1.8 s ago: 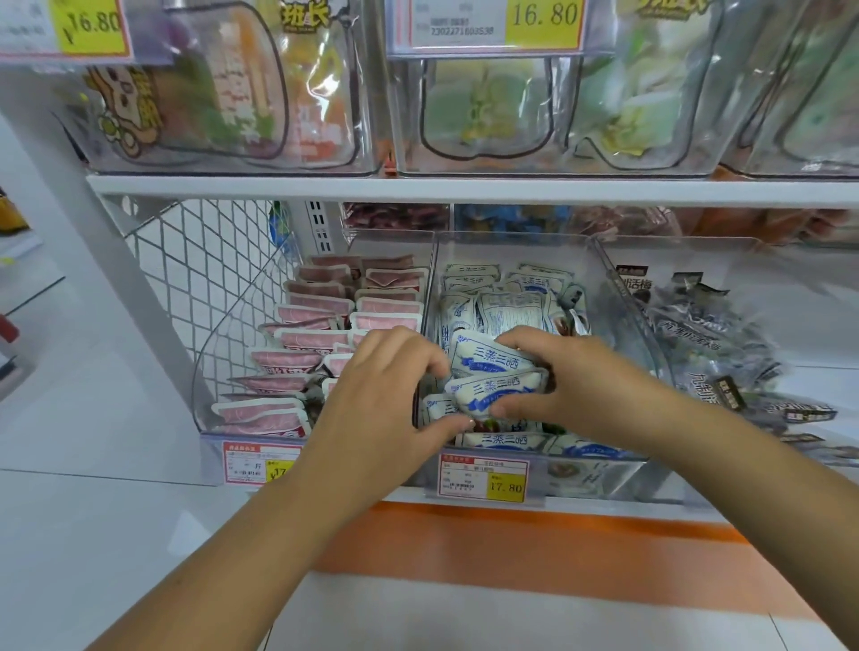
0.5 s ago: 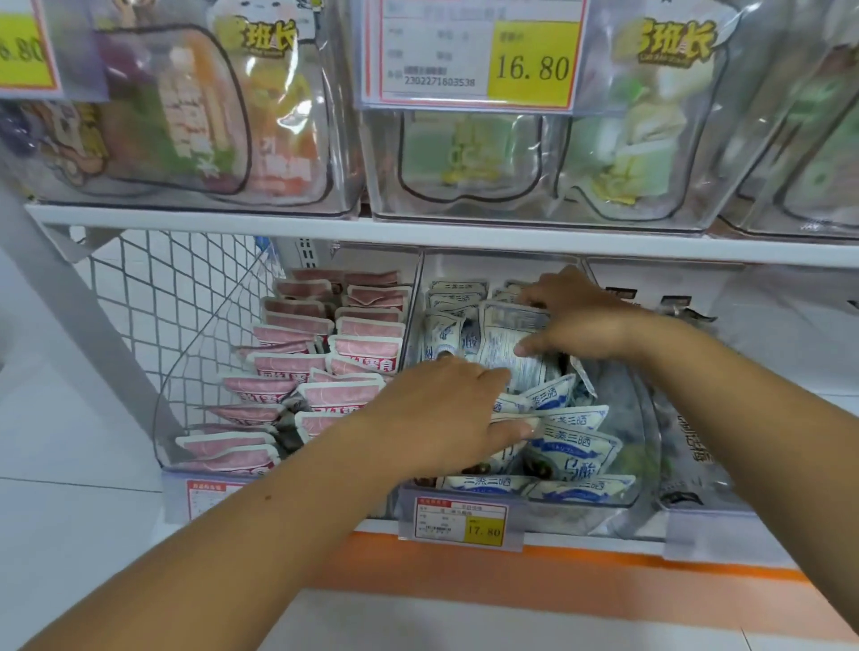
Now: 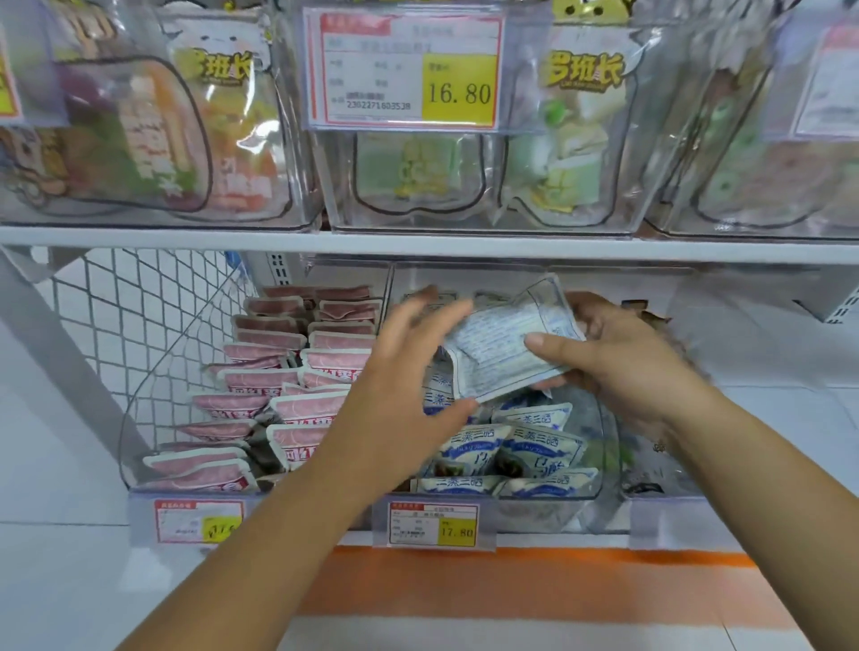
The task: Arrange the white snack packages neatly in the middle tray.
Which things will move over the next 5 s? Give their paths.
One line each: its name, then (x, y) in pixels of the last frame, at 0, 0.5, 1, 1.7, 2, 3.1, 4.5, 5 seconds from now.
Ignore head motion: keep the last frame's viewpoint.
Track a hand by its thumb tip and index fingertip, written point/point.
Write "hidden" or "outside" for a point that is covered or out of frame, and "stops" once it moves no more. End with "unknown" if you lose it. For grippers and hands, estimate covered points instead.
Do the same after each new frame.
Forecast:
white and blue snack package: (514, 338) (479, 359) (566, 350) (518, 451) (521, 458) stops
white and blue snack package: hidden hidden hidden (511, 359) (511, 359) (550, 339) (520, 381) (542, 415)
left hand: (489, 400)/(483, 303) (442, 351)/(460, 337) (507, 434)/(492, 358) (472, 441)/(482, 406) (449, 453)/(447, 442) (520, 403)/(511, 356) (500, 450)/(492, 412) (495, 451)/(489, 425)
right hand: (531, 338)/(524, 310) (510, 364)/(497, 340) (586, 346)/(577, 308) (540, 465)/(530, 433) (534, 446)/(531, 439) (576, 321)/(565, 300) (514, 399)/(527, 364) (551, 428)/(535, 407)

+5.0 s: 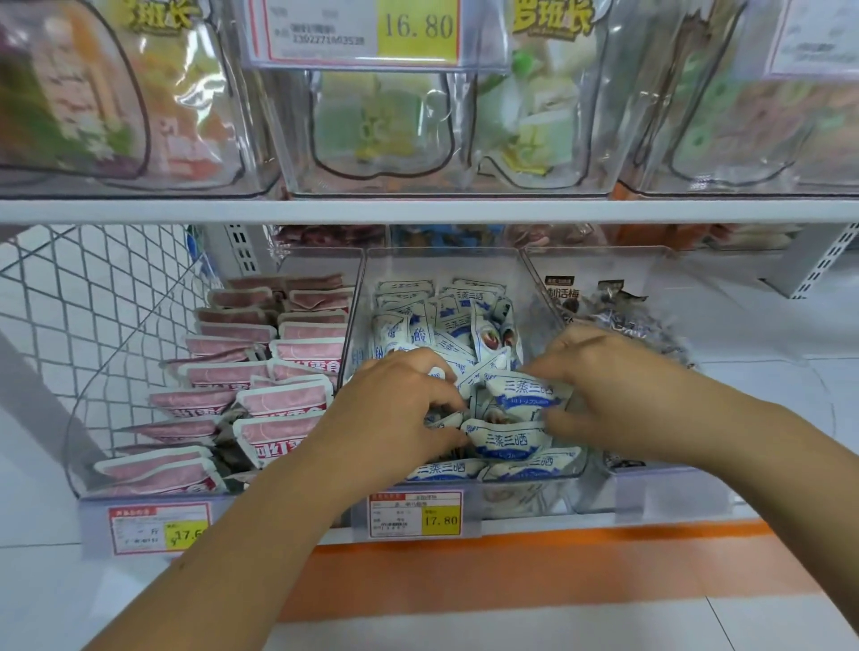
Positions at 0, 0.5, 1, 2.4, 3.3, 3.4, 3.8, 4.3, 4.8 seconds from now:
white and blue snack package: (491, 342) (478, 327) (483, 340) (484, 305) (509, 367) stops
white and blue snack package: hidden hidden (508, 353) hidden (485, 335) (488, 340) (498, 308) (496, 291) (510, 283)
left hand: (476, 435)/(469, 409) (504, 419)/(494, 360) (497, 409)/(492, 359) (455, 323)/(439, 301) (512, 398)/(498, 361) (513, 398)/(499, 361) (503, 371)/(469, 304) (440, 305)/(460, 302) (474, 310)/(458, 306)
right hand: (532, 408)/(515, 387) (493, 355)/(472, 329) (509, 339)/(478, 345) (499, 340)/(512, 306) (500, 315)/(469, 300) (496, 340)/(466, 310) (494, 299)/(503, 269) (540, 258)/(516, 276) (523, 296)/(522, 290)

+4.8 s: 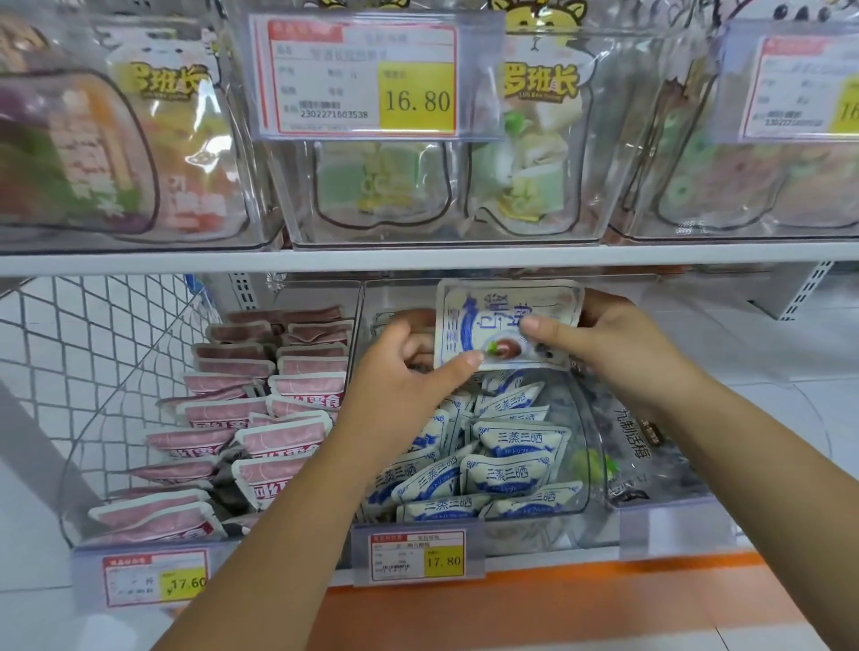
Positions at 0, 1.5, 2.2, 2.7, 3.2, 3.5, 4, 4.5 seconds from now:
white and blue snack package: (509, 323) (502, 394) stops
white and blue snack package: (432, 381) (432, 381) (420, 378) (401, 403) hidden hidden hidden hidden
left hand: (473, 346)/(457, 341) (425, 434)/(423, 421) (418, 433)/(424, 427) (418, 430)/(409, 383) (417, 397)/(423, 385) (447, 389)/(459, 365) (438, 395)/(433, 385) (479, 389)/(487, 369)
right hand: (521, 332)/(519, 324) (475, 396)/(507, 383) (428, 384)/(441, 361) (422, 413)/(400, 403) (433, 384)/(441, 375) (461, 386)/(467, 383) (508, 350)/(483, 361) (470, 354)/(477, 361)

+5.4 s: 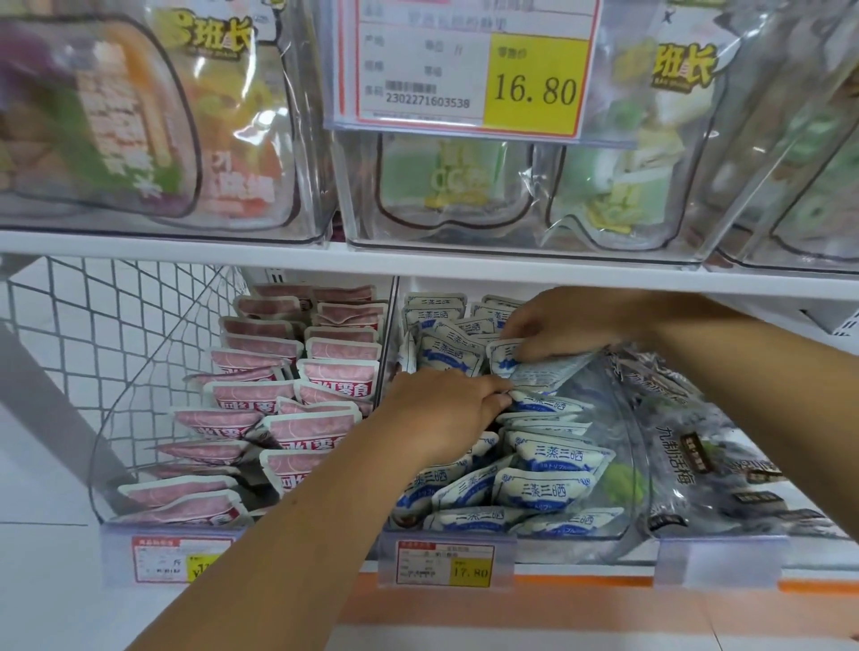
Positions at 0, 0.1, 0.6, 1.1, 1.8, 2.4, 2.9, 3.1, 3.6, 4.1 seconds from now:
white and blue snack package: (537, 364) (538, 362) (517, 364) (533, 371) (528, 376) hidden hidden hidden hidden hidden
white and blue snack package: (407, 349) (407, 349) (407, 349) (407, 349) (413, 339) (417, 331) (441, 329) (443, 330) (460, 324) (450, 379)
left hand: (507, 389)/(509, 375) (510, 389)/(511, 365) (515, 390)/(515, 378) (514, 396)/(488, 356) (494, 381)/(491, 323) (407, 393)/(402, 332) (422, 373)/(397, 295) (431, 366)/(393, 275) (426, 348)/(414, 328) (434, 453)/(444, 431)
right hand: (512, 355)/(498, 347) (521, 369)/(503, 348) (558, 410)/(490, 335) (503, 360)/(488, 319) (503, 361)/(484, 353) (430, 321)/(431, 294) (472, 312)/(464, 307) (473, 316)/(462, 308) (480, 336)/(492, 312) (451, 383)/(468, 373)

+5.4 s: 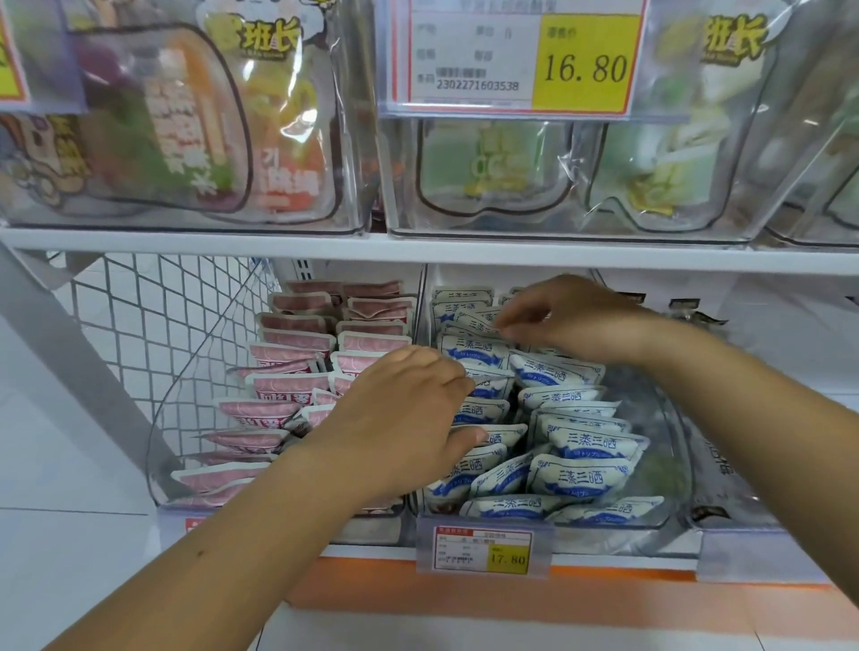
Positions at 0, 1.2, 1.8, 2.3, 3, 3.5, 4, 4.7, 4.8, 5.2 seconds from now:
left hand: (497, 423)/(487, 360) (503, 385)/(491, 338) (504, 385)/(492, 335) (527, 377)/(512, 331) (469, 339)/(484, 341) (448, 324)/(465, 332) (484, 362)/(499, 356) (479, 358)/(489, 333) (497, 362)/(506, 343) (477, 360)/(486, 348)
right hand: (495, 337)/(485, 330) (468, 328)/(471, 321) (464, 308)/(463, 313) (547, 325)/(533, 312) (560, 318)/(542, 309) (541, 361)/(563, 364) (549, 364)/(542, 348) (554, 344)/(541, 341) (550, 344)/(536, 338) (550, 337)/(559, 350)

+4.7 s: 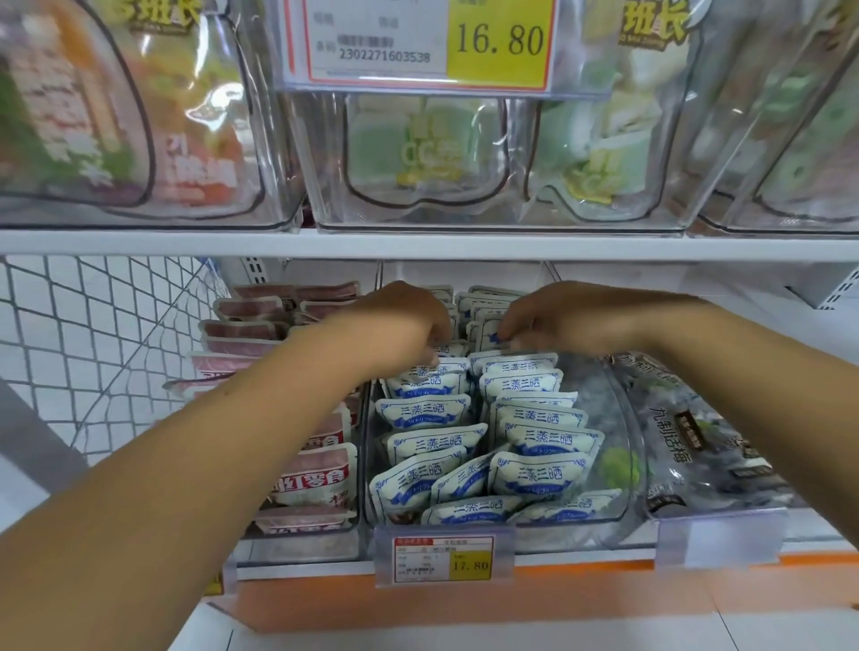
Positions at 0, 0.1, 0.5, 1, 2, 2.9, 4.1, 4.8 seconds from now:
left hand: (437, 359)/(448, 334) (456, 362)/(465, 343) (436, 361)/(446, 348) (439, 368)/(441, 348) (448, 361)/(447, 343) (412, 421)/(416, 405) (412, 422)/(420, 420) (411, 442)/(404, 435)
right hand: (513, 342)/(500, 340) (508, 342)/(496, 337) (510, 335)/(518, 348) (516, 314)/(514, 327) (509, 325)/(504, 317) (452, 413)/(454, 415) (443, 459)/(440, 453) (464, 461)/(476, 429)

